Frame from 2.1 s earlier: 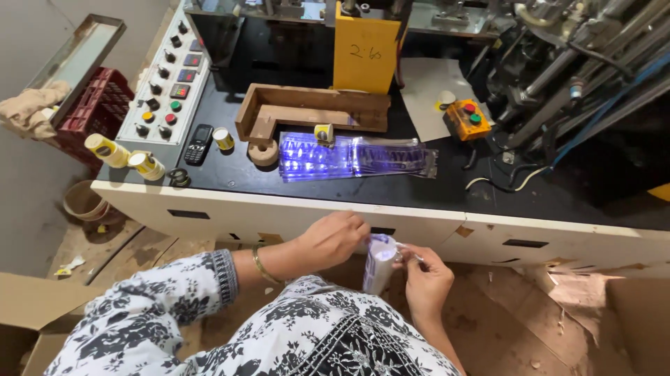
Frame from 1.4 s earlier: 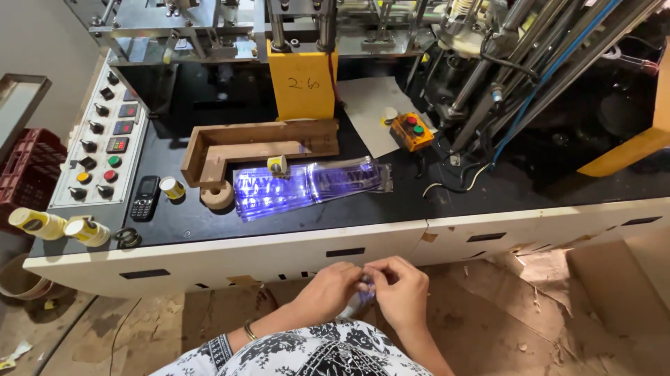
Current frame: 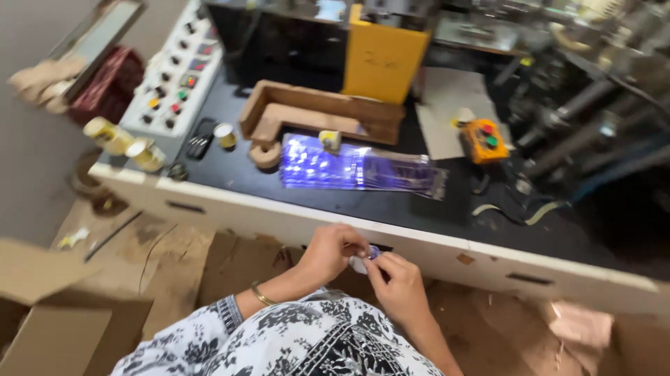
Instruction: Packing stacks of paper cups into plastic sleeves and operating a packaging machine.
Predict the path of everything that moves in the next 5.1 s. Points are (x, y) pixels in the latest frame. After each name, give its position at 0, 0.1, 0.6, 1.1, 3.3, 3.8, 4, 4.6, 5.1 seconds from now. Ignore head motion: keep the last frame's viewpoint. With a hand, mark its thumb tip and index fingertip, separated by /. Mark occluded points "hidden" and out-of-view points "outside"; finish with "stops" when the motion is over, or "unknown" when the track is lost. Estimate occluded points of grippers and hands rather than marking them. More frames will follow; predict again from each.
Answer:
stack of paper cups in a plastic sleeve: (364, 258) (348, 255) (287, 253) outside stops
stack of yellow paper cups: hidden hidden hidden hidden hidden hidden hidden (373, 164) (282, 128)
left hand: (356, 250)/(363, 245) (338, 236)/(342, 236) (291, 272)/(292, 241) (106, 253)/(98, 243) unknown
right hand: (368, 264)/(371, 263) (359, 264)/(365, 267) (297, 241)/(296, 241) (292, 233)/(288, 225) (387, 284)/(391, 274) (403, 304)/(410, 291) (406, 301)/(411, 289) (397, 283)/(401, 271) (325, 248)/(326, 235)

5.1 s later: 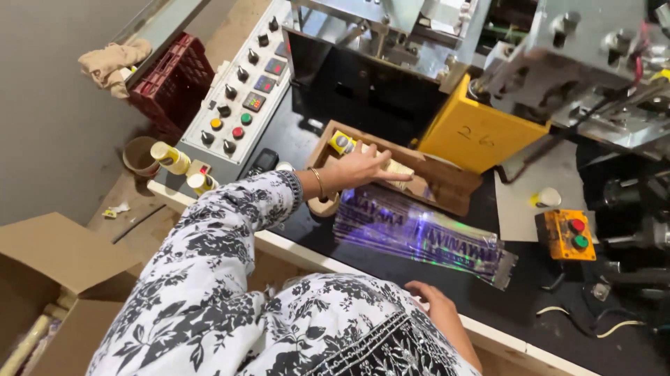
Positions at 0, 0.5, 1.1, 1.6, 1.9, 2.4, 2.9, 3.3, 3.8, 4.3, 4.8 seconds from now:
stack of yellow paper cups: (382, 163) (382, 157) (387, 147) hidden hidden hidden hidden hidden hidden hidden hidden
left hand: (376, 167)/(412, 177) (381, 182)/(417, 172) (240, 279)/(238, 259) (107, 269)/(114, 262) (126, 273)/(131, 275) (127, 262)/(131, 267) (114, 211)/(118, 215) (166, 50)/(172, 47) (340, 15)/(348, 17) (339, 23)/(346, 27) (269, 35)/(280, 37)
right hand: (410, 300)/(411, 284) (403, 322)/(409, 307) (335, 292)/(333, 278) (164, 258)/(165, 249) (153, 220)/(158, 213) (194, 177)/(205, 176) (183, 114)/(189, 116) (239, 69)/(246, 72) (330, 33)/(346, 35) (325, 40)/(340, 39) (257, 60)/(272, 64)

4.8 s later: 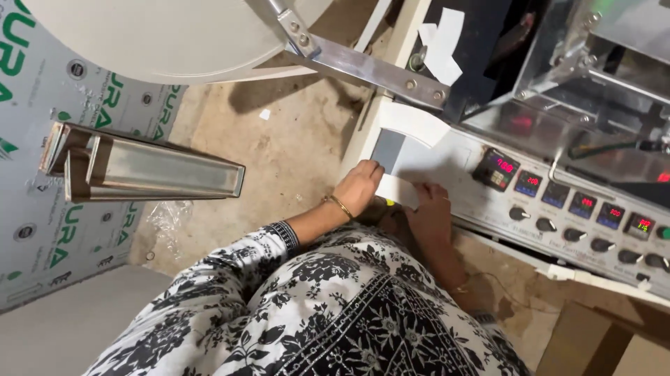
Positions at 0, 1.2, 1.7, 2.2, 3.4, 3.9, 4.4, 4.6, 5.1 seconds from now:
stack of curved white paper blanks: (398, 190) (389, 157) (386, 160) (388, 181) (415, 103) (386, 164) (385, 173) (409, 178) (440, 182)
left hand: (377, 189)/(383, 171) (373, 137)/(376, 129) (373, 146)/(377, 143) (369, 180)/(379, 166) (392, 99)/(391, 95) (366, 170)/(374, 147) (361, 172)/(367, 163) (388, 174)/(394, 166) (406, 164)/(420, 147)
right hand: (405, 208)/(416, 183) (392, 172)/(413, 146) (392, 177)/(409, 153) (390, 202)/(403, 178) (408, 127)/(423, 103) (384, 188)/(399, 164) (380, 189)/(389, 174) (402, 199)/(413, 184) (436, 195)/(453, 176)

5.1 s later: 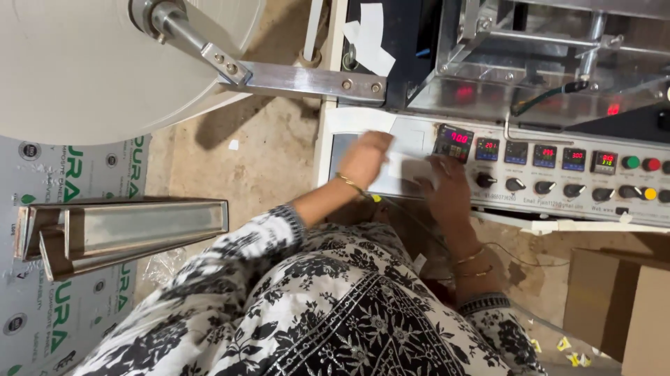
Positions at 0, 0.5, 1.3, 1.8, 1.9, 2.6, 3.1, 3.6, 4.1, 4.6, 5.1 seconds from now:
stack of curved white paper blanks: (410, 170) (359, 117) (359, 184) (418, 170) (415, 171) (360, 120) (354, 189) (384, 175) (379, 169) (337, 126) (332, 208)
left hand: (382, 158)/(388, 138) (341, 109)/(341, 106) (345, 189)/(345, 181) (397, 167)/(401, 158) (398, 172)/(402, 155) (342, 122)/(341, 113) (338, 195)/(341, 173) (371, 174)/(370, 168) (347, 155)/(353, 142) (317, 128)/(318, 120) (319, 217)/(319, 188)
right hand: (419, 178)/(429, 156) (365, 134)/(368, 106) (368, 196)/(369, 179) (423, 185)/(431, 162) (422, 185)/(430, 161) (368, 137)/(370, 110) (361, 201)/(366, 177) (392, 192)/(398, 175) (390, 179)/(401, 158) (344, 142)/(345, 118) (340, 219)/(343, 191)

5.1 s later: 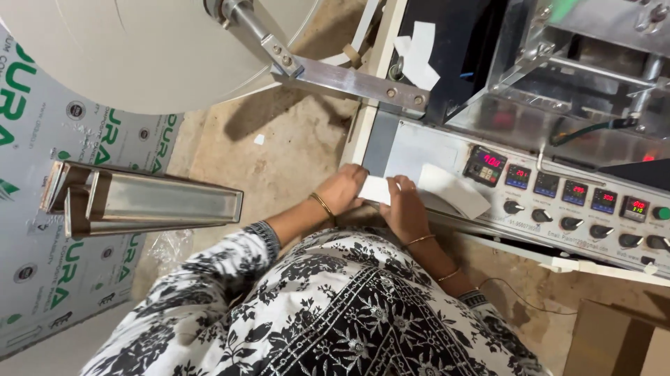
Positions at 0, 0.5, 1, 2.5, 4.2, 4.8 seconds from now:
stack of curved white paper blanks: (376, 190) (382, 187) (452, 182) (395, 176) (412, 180) (414, 176)
left hand: (361, 197)/(366, 168) (368, 187)/(365, 184) (424, 186)/(431, 178) (378, 169)/(372, 153) (391, 177)/(408, 156) (406, 187)/(403, 139)
right hand: (382, 203)/(390, 175) (392, 194)/(390, 181) (453, 205)/(464, 184) (395, 193)/(414, 174) (440, 199)/(444, 174) (423, 192)/(443, 173)

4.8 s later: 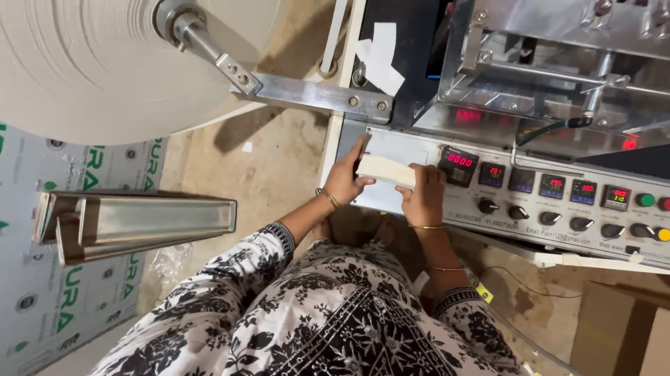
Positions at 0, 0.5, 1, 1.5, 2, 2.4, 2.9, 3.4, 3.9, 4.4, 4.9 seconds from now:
stack of curved white paper blanks: (386, 171) (414, 188) (480, 203) outside outside outside (544, 204) (550, 210) (557, 218) (540, 219) (532, 217)
left hand: (379, 183)/(369, 137) (396, 199)/(395, 175) (460, 203)/(460, 172) outside outside (636, 230)/(635, 188) (547, 205)/(535, 189) (554, 219)/(529, 203) (564, 224)/(539, 213) (549, 226)/(526, 211) (539, 223)/(517, 209)
right hand: (399, 186)/(414, 164) (440, 202)/(441, 178) (497, 223)/(505, 186) (633, 235)/(661, 222) outside outside outside outside outside outside outside

